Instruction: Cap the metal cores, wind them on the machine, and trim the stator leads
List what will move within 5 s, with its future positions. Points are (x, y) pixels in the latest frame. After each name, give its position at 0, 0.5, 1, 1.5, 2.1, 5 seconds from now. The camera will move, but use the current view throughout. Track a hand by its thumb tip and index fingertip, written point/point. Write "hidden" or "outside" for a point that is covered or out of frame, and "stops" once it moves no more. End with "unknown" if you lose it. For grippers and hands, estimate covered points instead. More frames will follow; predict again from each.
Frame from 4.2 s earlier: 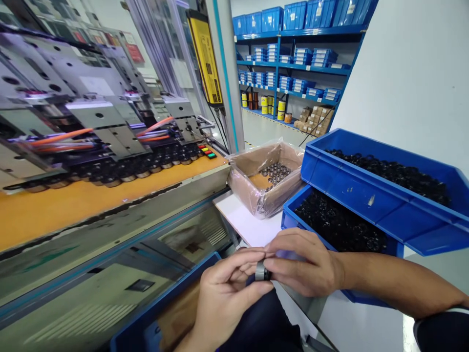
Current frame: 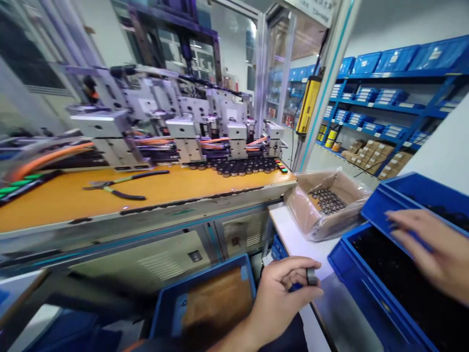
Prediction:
silver cylindrical metal core: (311, 277) (336, 293) (334, 297) (336, 300) (342, 288) hidden
black plastic end cap: hidden (353, 296) (348, 300) (345, 288) (345, 280) hidden
left hand: (324, 297)/(317, 266) (351, 315)/(341, 282) (348, 314)/(336, 282) (340, 311)/(337, 282) (339, 280)/(340, 268) unknown
right hand: (387, 248)/(379, 234) (364, 313)/(354, 290) (357, 313)/(349, 297) (360, 310)/(348, 291) (360, 297)/(354, 283) (363, 276)/(360, 274)

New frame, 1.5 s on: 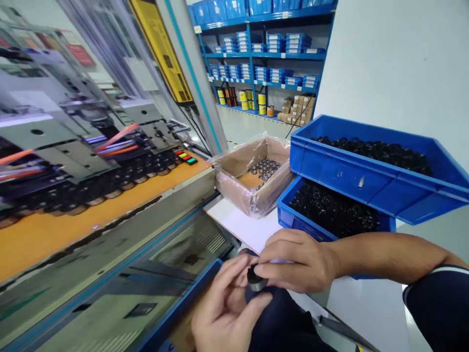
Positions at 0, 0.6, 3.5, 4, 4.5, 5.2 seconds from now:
silver cylindrical metal core: (256, 284) (258, 270) hidden hidden hidden hidden
black plastic end cap: (254, 273) (256, 261) hidden hidden hidden hidden
silver cylindrical metal core: hidden hidden hidden hidden (218, 266) (267, 273)
left hand: (267, 286)/(252, 267) (251, 266)/(257, 247) unknown
right hand: (270, 286)/(259, 272) (269, 272)/(262, 261) (307, 220)/(305, 219) (305, 216)/(304, 216) (286, 202)/(287, 201) (279, 269)/(275, 272)

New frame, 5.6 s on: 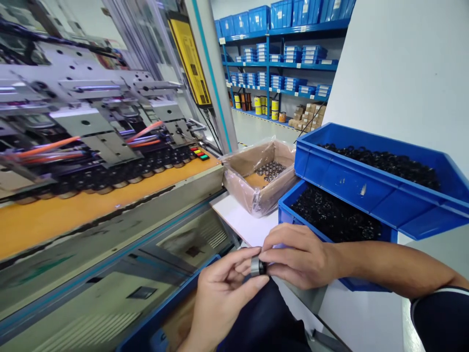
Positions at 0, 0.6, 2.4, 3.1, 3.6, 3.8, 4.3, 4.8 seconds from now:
silver cylindrical metal core: (255, 266) (254, 271) (212, 259) (249, 266) (253, 268) (252, 270) (259, 274) (259, 272)
black plastic end cap: hidden hidden hidden (255, 267) (260, 267) (259, 270) (263, 273) (256, 265)
left hand: (267, 278)/(259, 252) (270, 286)/(264, 257) (221, 266)/(215, 250) (257, 280)/(253, 256) (265, 281)/(259, 255) (264, 284)/(259, 256) (268, 281)/(258, 259) (259, 274)/(259, 259)
right hand: (271, 271)/(262, 263) (275, 279)/(260, 267) (343, 159)/(344, 166) (257, 278)/(251, 265) (267, 269)/(261, 264) (268, 272)/(260, 265) (266, 286)/(258, 266) (269, 271)/(258, 265)

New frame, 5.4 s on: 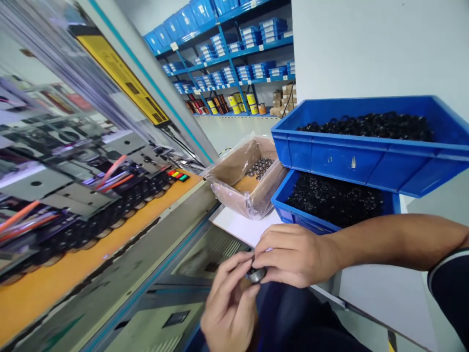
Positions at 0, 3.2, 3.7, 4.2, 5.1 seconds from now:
silver cylindrical metal core: hidden hidden (197, 257) (221, 304) (237, 289)
left hand: (254, 279)/(250, 264) (252, 155)/(251, 154) (214, 259)/(201, 251) (232, 310)/(224, 300) (248, 295)/(239, 278)
right hand: (259, 283)/(255, 269) (312, 202)/(306, 209) (293, 189)/(292, 193) (241, 293)/(232, 297) (247, 284)/(238, 286)

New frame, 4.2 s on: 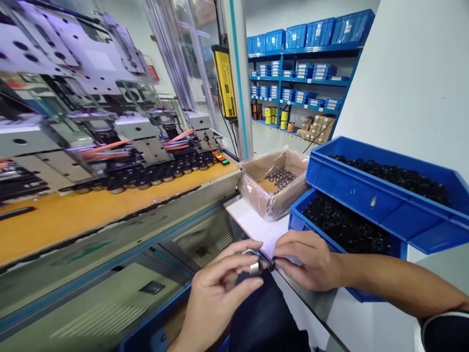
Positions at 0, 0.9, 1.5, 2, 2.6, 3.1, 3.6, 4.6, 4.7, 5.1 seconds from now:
silver cylindrical metal core: (254, 268) (263, 263) (264, 266) (269, 269) (252, 268) (242, 261) (235, 258) (261, 269) (260, 271) (261, 274)
black plastic end cap: (271, 264) (273, 260) (272, 264) (278, 269) (254, 265) (238, 263) hidden hidden hidden hidden
left hand: (260, 276)/(258, 265) (269, 273)/(266, 256) (275, 277)/(269, 253) (277, 277)/(267, 255) (247, 272)/(249, 266) (255, 272)/(247, 254) (243, 266)/(239, 247) (273, 279)/(264, 256) (274, 280)/(263, 257) (276, 285)/(266, 259)
right hand: (276, 263)/(270, 263) (282, 258)/(275, 257) (280, 267)/(271, 260) (281, 277)/(273, 263) (320, 196)/(313, 185) unknown

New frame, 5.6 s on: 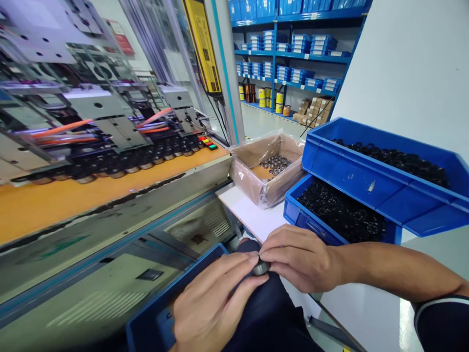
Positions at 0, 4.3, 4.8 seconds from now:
left hand: (255, 270)/(259, 264) (272, 186)/(270, 184) (275, 184)/(273, 181)

